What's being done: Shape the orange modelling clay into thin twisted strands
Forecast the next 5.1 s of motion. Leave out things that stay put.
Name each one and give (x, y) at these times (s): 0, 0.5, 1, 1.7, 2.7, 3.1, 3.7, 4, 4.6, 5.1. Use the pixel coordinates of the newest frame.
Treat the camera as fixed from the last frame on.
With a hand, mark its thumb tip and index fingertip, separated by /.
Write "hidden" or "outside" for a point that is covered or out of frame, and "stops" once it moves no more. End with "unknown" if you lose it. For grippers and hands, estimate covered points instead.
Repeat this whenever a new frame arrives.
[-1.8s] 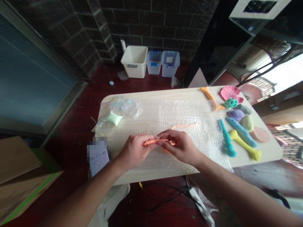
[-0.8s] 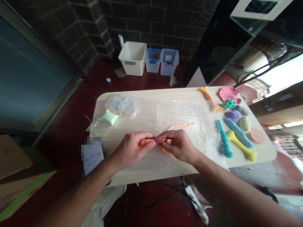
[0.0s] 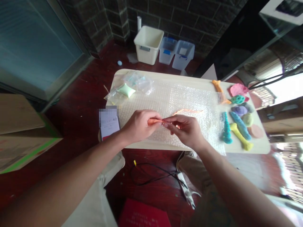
orange modelling clay strand: (157, 121) (161, 117) (163, 114) (164, 113) (166, 111) (164, 111) (164, 109) (163, 109) stops
left hand: (161, 122)/(163, 123) (164, 119)/(163, 118) (167, 116)/(164, 119) (169, 114)/(167, 117) (166, 113)/(166, 115) (166, 113)/(166, 114) (165, 112)/(167, 111) (163, 110)/(165, 111) stops
right hand: (165, 124)/(162, 121) (167, 119)/(164, 118) (168, 114)/(166, 113) (169, 114)/(166, 111) (168, 114)/(164, 110) (168, 113)/(164, 111) (168, 111)/(165, 111) (165, 111)/(162, 108) (167, 110)/(165, 108) (166, 110)/(164, 110)

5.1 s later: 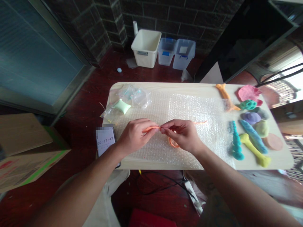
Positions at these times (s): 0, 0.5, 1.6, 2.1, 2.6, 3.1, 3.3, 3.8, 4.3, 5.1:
orange modelling clay strand: (156, 127) (159, 125) (158, 133) (157, 130) (159, 126) (160, 122) (160, 123) (158, 124) (159, 124) (165, 124)
left hand: (157, 129)/(159, 130) (160, 128)/(161, 125) (161, 136)/(160, 135) (159, 132)/(161, 132) (163, 128)/(163, 126) (162, 124)/(162, 124) (162, 126)/(162, 125) (160, 124)/(159, 129) (162, 124)/(161, 128) (162, 127)/(160, 131)
right hand: (161, 130)/(160, 129) (164, 127)/(161, 126) (163, 134)/(158, 132) (163, 132)/(159, 131) (164, 129)/(161, 125) (164, 124)/(161, 122) (163, 125)/(161, 122) (163, 126)/(160, 123) (162, 125)/(160, 123) (163, 126)/(161, 125)

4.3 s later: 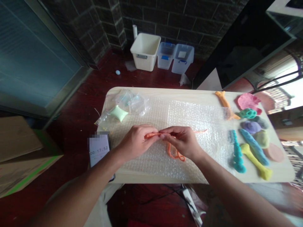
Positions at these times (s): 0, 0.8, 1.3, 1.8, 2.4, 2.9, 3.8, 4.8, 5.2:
orange modelling clay strand: (157, 134) (164, 135) (159, 142) (160, 140) (161, 138) (161, 133) (161, 137) (160, 139) (160, 140)
left hand: (160, 135)/(159, 139) (161, 138)/(159, 142) (160, 144)/(159, 144) (159, 141)/(161, 143) (163, 140)/(164, 141) (161, 135)/(164, 135) (159, 138)/(159, 141) (161, 142)/(160, 141) (162, 143)/(161, 141)
right hand: (161, 137)/(158, 133) (162, 138)/(159, 136) (163, 146)/(159, 142) (162, 144)/(159, 139) (164, 141)/(162, 135) (164, 138)/(164, 134) (163, 141)/(161, 135) (164, 140)/(162, 139) (164, 139)/(161, 138)

